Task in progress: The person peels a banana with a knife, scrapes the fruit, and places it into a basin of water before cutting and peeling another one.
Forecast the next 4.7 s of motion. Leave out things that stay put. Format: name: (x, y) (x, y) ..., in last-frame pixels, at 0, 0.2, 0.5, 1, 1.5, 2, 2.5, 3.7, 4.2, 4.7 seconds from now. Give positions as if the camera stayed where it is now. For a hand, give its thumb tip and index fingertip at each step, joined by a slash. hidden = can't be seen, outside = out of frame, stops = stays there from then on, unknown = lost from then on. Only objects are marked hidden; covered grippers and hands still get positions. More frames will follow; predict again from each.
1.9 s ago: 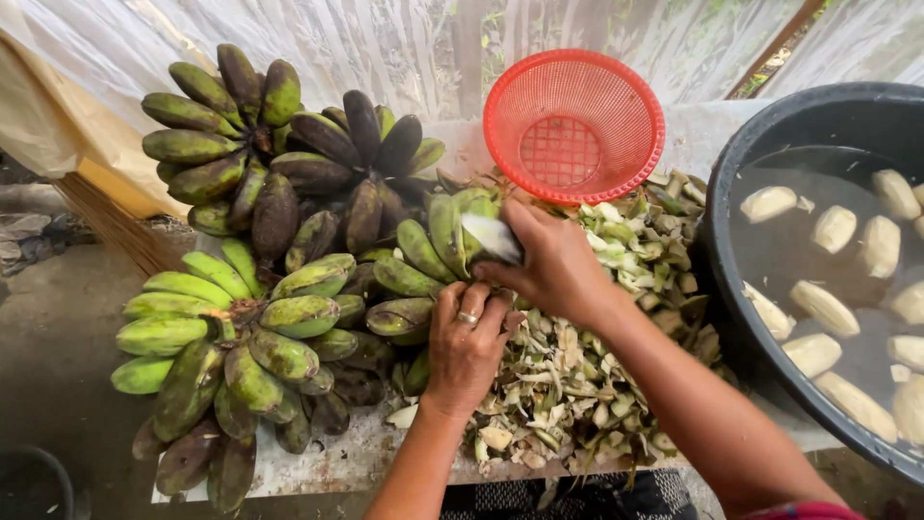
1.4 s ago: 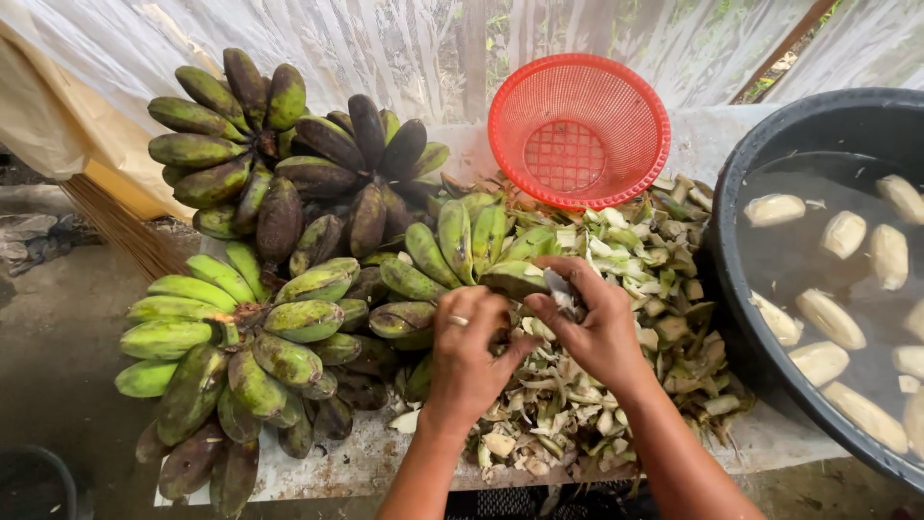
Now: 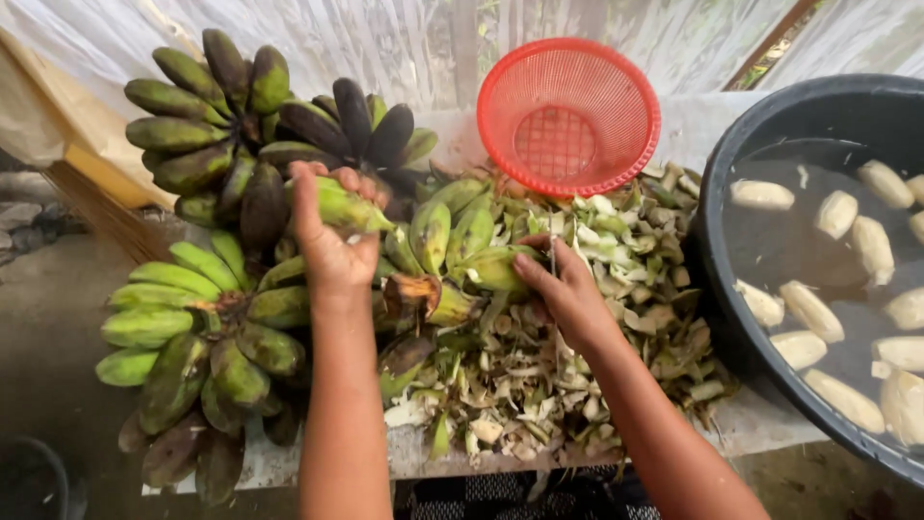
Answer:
kitchen knife: (553, 257) (526, 234) (468, 187) (607, 303) (573, 294) (600, 295) (623, 308) (572, 310) (593, 318) (644, 335)
single green banana: (344, 207) (343, 233) (369, 287) (523, 278) (546, 269) (560, 289) (540, 283) (542, 268) (555, 284) (563, 317)
small bunch of green bananas: (436, 267) (427, 275) (413, 260) (446, 255) stops
left hand: (296, 181)/(325, 184) (284, 224)/(316, 197) (318, 316)/(349, 269) (507, 286)/(487, 261) (541, 288)/(536, 248) (570, 319)/(574, 295) (500, 296)/(514, 261) (529, 276)/(521, 248) (545, 298)/(533, 267) (546, 312)/(555, 280)
right hand: (517, 267)/(515, 258) (484, 249)/(485, 228) (448, 200)/(450, 141) (579, 312)/(604, 251) (592, 326)/(579, 273) (616, 284)/(576, 268) (649, 264)/(598, 253) (581, 340)/(581, 274) (599, 327)/(589, 273) (642, 275)/(624, 255)

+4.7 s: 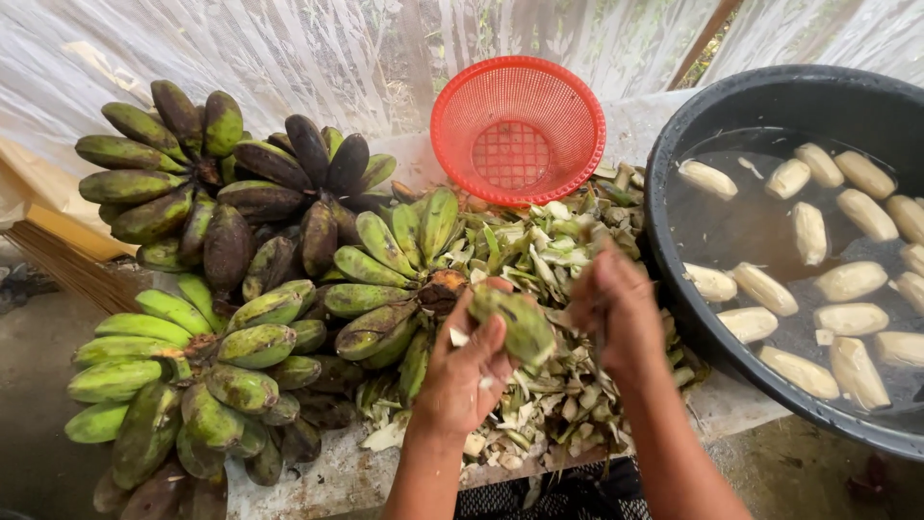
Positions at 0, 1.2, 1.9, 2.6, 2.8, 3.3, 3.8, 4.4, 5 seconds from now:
kitchen knife: (599, 329) (541, 331) (625, 320) (520, 313) (528, 312) (595, 312) (528, 323) (540, 354) (570, 340)
single green banana: (513, 322) (509, 293) (503, 311) (498, 283) (496, 280) (495, 293) (498, 277) (495, 282) (490, 291)
left hand: (493, 320)/(503, 286) (486, 296)/(500, 254) (484, 314)/(503, 270) (487, 299)/(493, 257) (501, 302)/(493, 258) (483, 302)/(478, 257) (480, 290)/(477, 245) (503, 306)/(482, 266) (468, 301)/(474, 259)
right hand: (589, 271)/(574, 252) (541, 355)/(536, 298) (614, 261)/(602, 243) (526, 338)/(523, 282) (527, 332)/(521, 280) (597, 277)/(567, 241) (534, 348)/(528, 279) (539, 324)/(520, 286) (565, 306)/(534, 276)

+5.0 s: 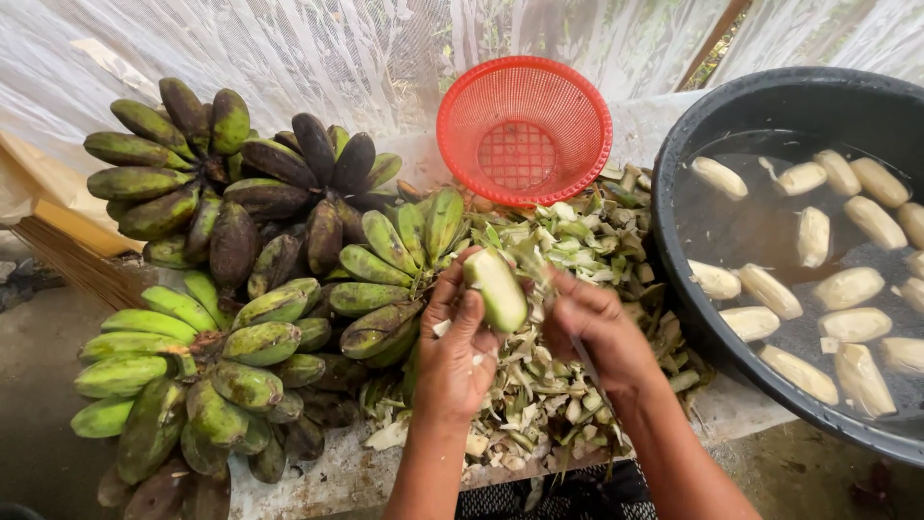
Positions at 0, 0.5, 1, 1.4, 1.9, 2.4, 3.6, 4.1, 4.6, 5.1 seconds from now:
kitchen knife: (575, 339) (525, 334) (528, 328) (590, 343) (537, 338) (545, 331) (563, 311) (590, 314) (534, 333) (565, 338)
single green banana: (495, 289) (497, 274) (493, 274) (519, 295) (510, 285) (514, 291) (523, 296) (503, 281) stops
left hand: (473, 299)/(480, 257) (478, 283)/(480, 248) (478, 289)/(468, 248) (490, 295)/(498, 259) (485, 284)/(494, 248) (490, 287)/(502, 256) (512, 307)/(514, 264) (485, 283)/(488, 235) (494, 288)/(500, 253) (496, 296)/(492, 253)
right hand: (570, 305)/(539, 274) (533, 358)/(543, 276) (526, 356)/(532, 281) (576, 313)/(558, 267) (541, 366)/(537, 284) (550, 355)/(535, 293) (563, 314)/(543, 277) (591, 296)/(567, 263) (534, 367)/(537, 291) (577, 330)/(549, 297)

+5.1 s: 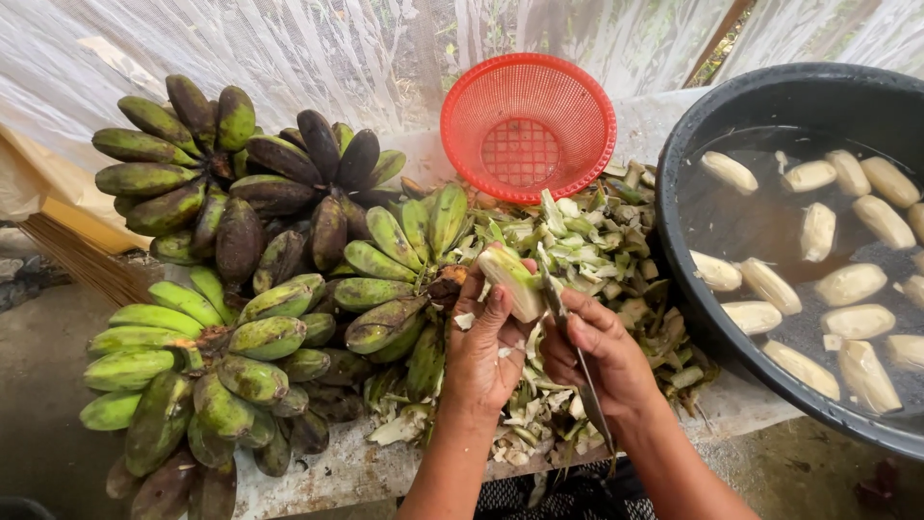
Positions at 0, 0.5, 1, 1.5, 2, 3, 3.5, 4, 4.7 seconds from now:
kitchen knife: (569, 335) (538, 304) (576, 316) (524, 293) (552, 309) (577, 317) (618, 313) (595, 251) (550, 313)
single green banana: (511, 282) (503, 271) (507, 275) (510, 262) (520, 281) (530, 257) (559, 284) (530, 291) (511, 280)
left hand: (500, 293)/(495, 250) (500, 291)/(488, 240) (510, 295)/(490, 244) (512, 290)/(498, 234) (528, 311)/(518, 260) (529, 282)/(516, 244) (546, 300)/(551, 241) (521, 306)/(531, 251) (501, 285)/(506, 261)
right hand: (580, 327)/(553, 294) (546, 330)/(530, 269) (578, 267)/(550, 257) (530, 327)/(532, 244) (557, 321)/(536, 262) (569, 281)/(552, 276) (639, 295)/(582, 263) (598, 272)/(615, 216) (559, 337)/(551, 270)

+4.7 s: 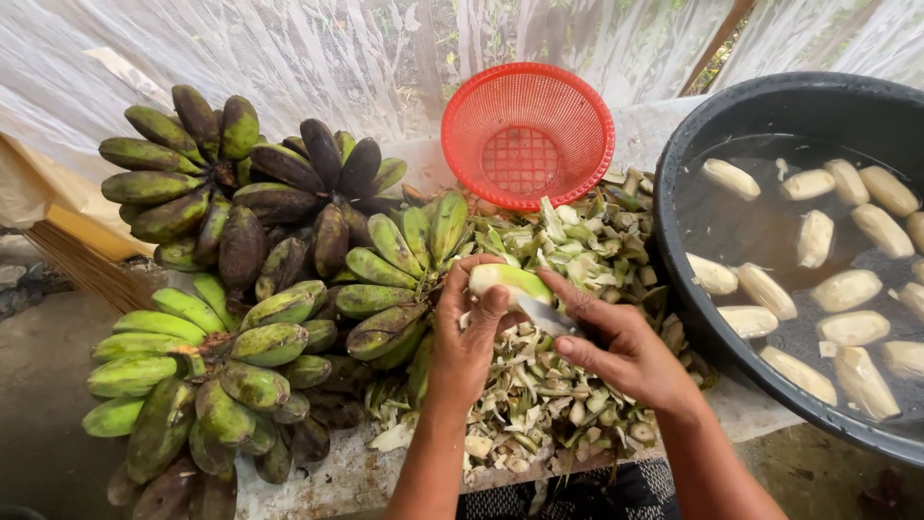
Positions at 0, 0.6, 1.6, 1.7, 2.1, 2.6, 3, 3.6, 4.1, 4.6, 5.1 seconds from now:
kitchen knife: (549, 318) (536, 317) (527, 318) (528, 318) (586, 316) (520, 319) (597, 322) (555, 322) (545, 333) (556, 344) (538, 315)
single green banana: (510, 285) (503, 284) (494, 275) (495, 276) (500, 282) (495, 285) (514, 291) (515, 292) (510, 284) (503, 281) (503, 280)
left hand: (499, 289)/(505, 266) (486, 282)/(508, 265) (470, 275)/(489, 254) (463, 277)/(488, 255) (467, 284)/(488, 251) (469, 288)/(490, 256) (482, 292)/(501, 259) (494, 295)/(501, 261) (486, 288)/(496, 249) stops
right hand: (557, 341)/(549, 275) (543, 342)/(539, 291) (529, 348)/(534, 272) (529, 349)/(532, 276) (570, 296)/(564, 256) (524, 347)/(517, 272) (580, 295)/(579, 245) (551, 339)/(551, 284) (549, 361)/(547, 288) (554, 340)/(543, 290) (549, 338)/(534, 273)

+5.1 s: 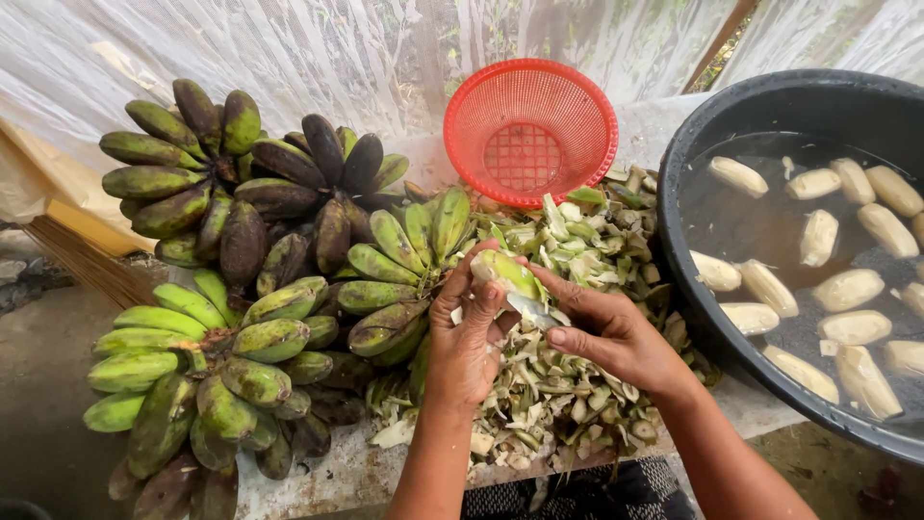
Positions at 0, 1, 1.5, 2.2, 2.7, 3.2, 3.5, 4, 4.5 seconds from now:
kitchen knife: (540, 313) (555, 319) (568, 328) (593, 303) (541, 272) (516, 300) (567, 280) (534, 309) (535, 309)
single green banana: (505, 277) (502, 262) (518, 266) (499, 267) (462, 249) (482, 263) (510, 282) (500, 262) (503, 287)
left hand: (490, 285)/(492, 245) (496, 276)/(490, 236) (521, 286)/(508, 243) (480, 280)/(486, 240) (442, 254)/(448, 217) (467, 274)/(469, 233) (491, 291)/(493, 242) (477, 269)/(491, 232) (479, 281)/(503, 254)
right hand: (551, 337)/(536, 271) (555, 306)/(531, 259) (550, 309)/(537, 253) (594, 272)/(554, 251) (544, 301)/(581, 215) (521, 324)/(518, 260) (558, 268)/(551, 234) (541, 335)/(530, 254) (536, 328)/(517, 271)

